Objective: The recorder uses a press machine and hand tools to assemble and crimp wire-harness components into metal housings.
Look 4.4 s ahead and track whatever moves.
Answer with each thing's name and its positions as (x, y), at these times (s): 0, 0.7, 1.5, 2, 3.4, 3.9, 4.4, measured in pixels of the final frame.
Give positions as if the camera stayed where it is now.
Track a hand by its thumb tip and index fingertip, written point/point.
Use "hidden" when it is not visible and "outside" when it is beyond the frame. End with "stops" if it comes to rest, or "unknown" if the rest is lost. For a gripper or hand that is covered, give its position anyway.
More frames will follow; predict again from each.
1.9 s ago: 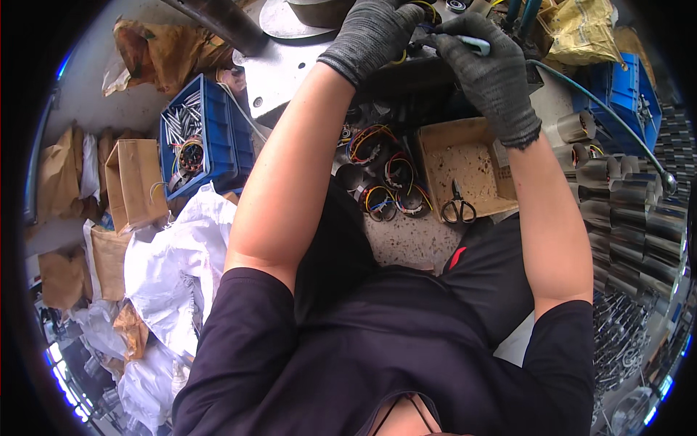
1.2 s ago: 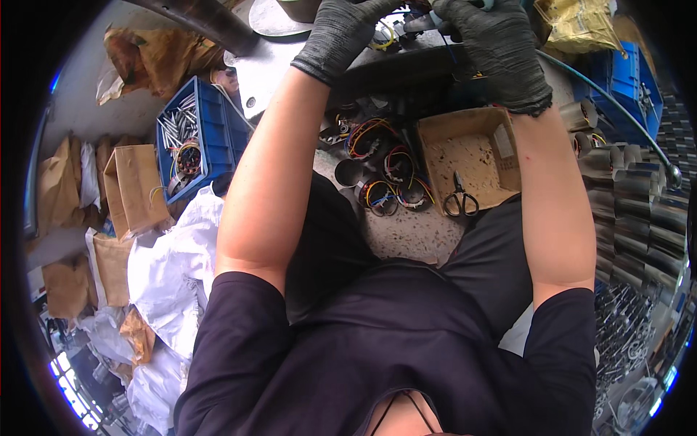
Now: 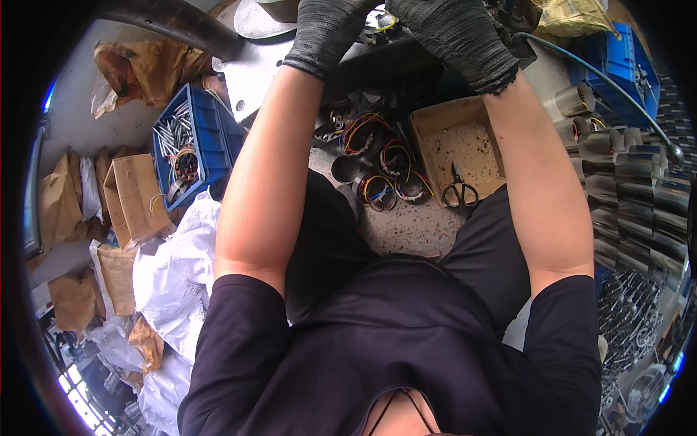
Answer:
knife with light blue handle: hidden hidden (445, 15) (475, 37) (442, 52) (449, 44) (448, 43)
right hand: outside (445, 12)/(445, 13) (421, 20)/(424, 20) (460, 35)/(461, 26) (452, 56)/(440, 44) (455, 51)/(446, 34) (454, 48)/(444, 34)

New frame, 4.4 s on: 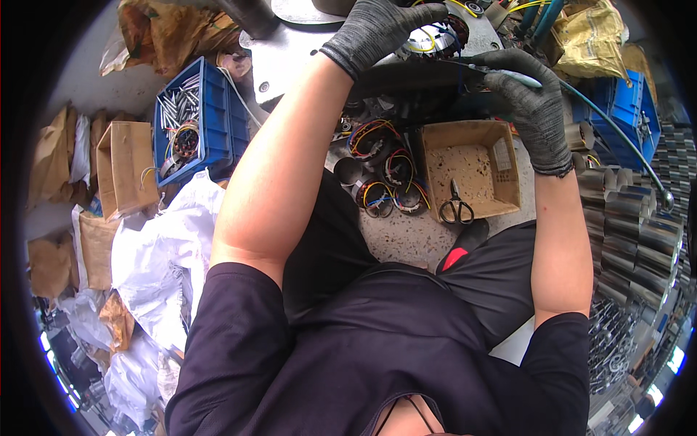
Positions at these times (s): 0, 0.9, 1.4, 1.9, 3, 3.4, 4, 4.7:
motor stator with colored wires: (433, 35) (418, 26) (424, 17) (431, 28) (437, 25) (432, 29) (438, 30) (459, 21)
knife with light blue handle: (487, 71) (550, 71) (520, 98) (509, 83) (463, 31) (468, 25) (494, 66) (511, 58)
left hand: (452, 15)/(446, 3) outside (442, 27)/outside (425, 19)/outside (435, 40)/outside (428, 46)/outside (432, 43)/(432, 1) (455, 62)/(454, 32)
right hand: (492, 76)/(485, 61) (530, 62)/(535, 52) (525, 96)/(522, 89) (514, 76)/(508, 70) (454, 28)/(456, 18) (458, 19)/(467, 28) (503, 47)/(499, 47) (547, 52)/(532, 49)

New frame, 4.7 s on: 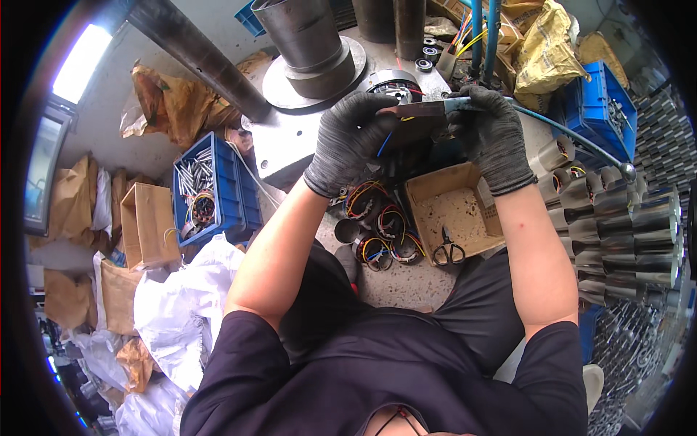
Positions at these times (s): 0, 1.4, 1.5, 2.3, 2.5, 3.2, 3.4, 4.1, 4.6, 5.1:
motor stator with colored wires: (393, 89) (402, 101) (401, 99) (396, 95) (396, 95) (379, 94) (381, 95) (369, 101) (386, 101) (383, 99)
knife with light blue handle: (446, 106) (418, 125) (417, 126) (419, 119) (461, 120) (456, 124) (440, 130) (483, 105) (459, 116) (493, 108)
left hand: (396, 126)/(392, 101) (386, 115)/(373, 82) (387, 114)/(373, 82) (383, 110)/(369, 82) (380, 108)/(367, 84) (366, 102)/(353, 84) (366, 102)/(354, 84) (354, 115)/(352, 68) (389, 131)/(384, 126) (399, 151)/(393, 143)
right hand: (475, 88)/(463, 90) (416, 142)/(418, 123) (413, 144)/(416, 125) (422, 135)/(418, 121) (445, 116)/(444, 103) (457, 123)/(450, 119) (435, 131)/(429, 124) (506, 104)/(500, 104) (468, 108)/(462, 112) (507, 95)/(498, 99)

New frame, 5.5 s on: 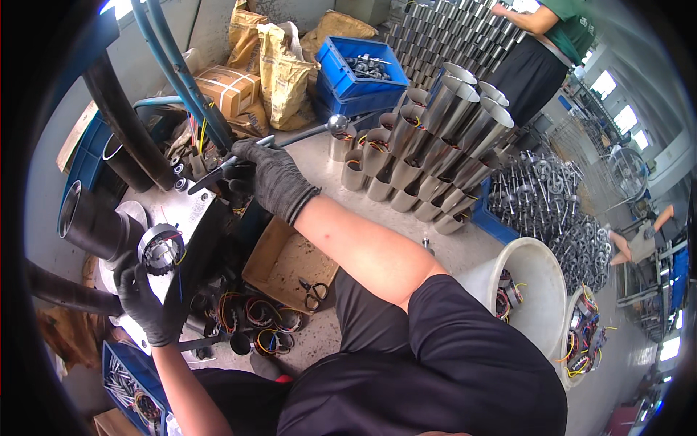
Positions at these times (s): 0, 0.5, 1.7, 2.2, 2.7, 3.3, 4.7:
motor stator with colored wires: (161, 250) (163, 249) (161, 238) (161, 240) (162, 241) (167, 237) (159, 239)
knife with light blue handle: (230, 163) (225, 178) (213, 208) (213, 217) (220, 229) (215, 252) (199, 266)
left hand: (148, 269)/(139, 258) (161, 266)/(146, 244) (147, 259)/(155, 240) (146, 262)/(156, 246) (155, 265)/(155, 245) (162, 261)/(161, 245) (143, 259)/(160, 246)
right hand: (238, 146)/(236, 153) (239, 154)/(236, 160) (221, 202)/(214, 192) (219, 210)/(214, 200) (224, 222)/(223, 211) (228, 257)/(217, 244) (226, 276)/(207, 266)

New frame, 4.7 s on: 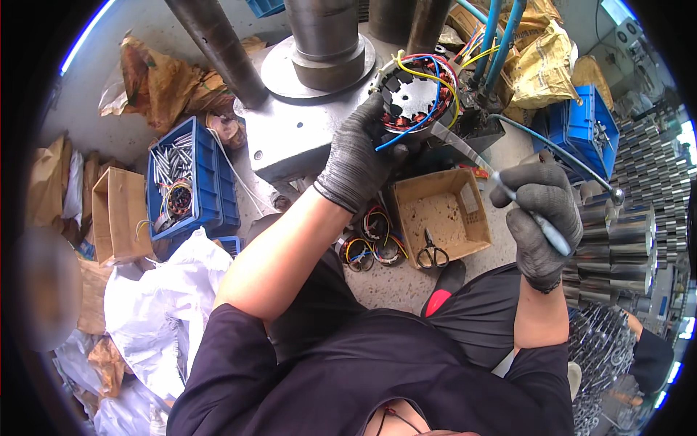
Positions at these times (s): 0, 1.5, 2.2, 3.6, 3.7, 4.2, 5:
motor stator with colored wires: (414, 95) (423, 83) (524, 172) (445, 178) (443, 177) (459, 177) (488, 165)
knife with light blue handle: (501, 183) hidden hidden (401, 100) stops
left hand: (376, 92)/(403, 100) (420, 143)/(427, 115) (465, 183)/(466, 177) (424, 171)/(432, 169) (426, 170)/(433, 167) (452, 191)/(450, 171) (455, 220)/(483, 190)
right hand: (513, 218)/(520, 197) (419, 121)/(420, 75) (519, 240)/(557, 165) (442, 167)/(438, 154) (437, 171)/(436, 154) (450, 183)/(444, 163) (549, 167)/(494, 129)

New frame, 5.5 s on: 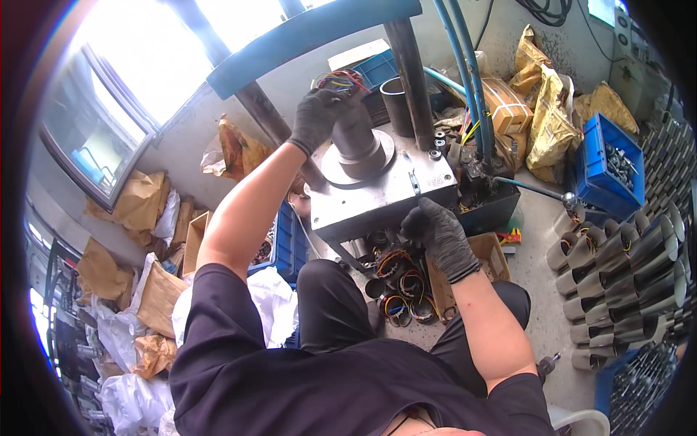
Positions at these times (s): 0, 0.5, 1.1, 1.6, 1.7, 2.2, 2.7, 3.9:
left hand: (351, 107)/(347, 98) (342, 104)/(336, 97) (351, 103)/(342, 94) (340, 107)/(332, 90) (341, 106)/(328, 85) (347, 115)/(341, 93) (342, 102)/(334, 84) (293, 368)/(296, 368)
right hand: (433, 196)/(414, 212) (409, 201)/(392, 214) (379, 256)/(385, 242) (380, 271)/(383, 255) (382, 272)/(385, 256) (383, 280)/(388, 266) (396, 282)/(398, 263) (478, 256)/(468, 252)

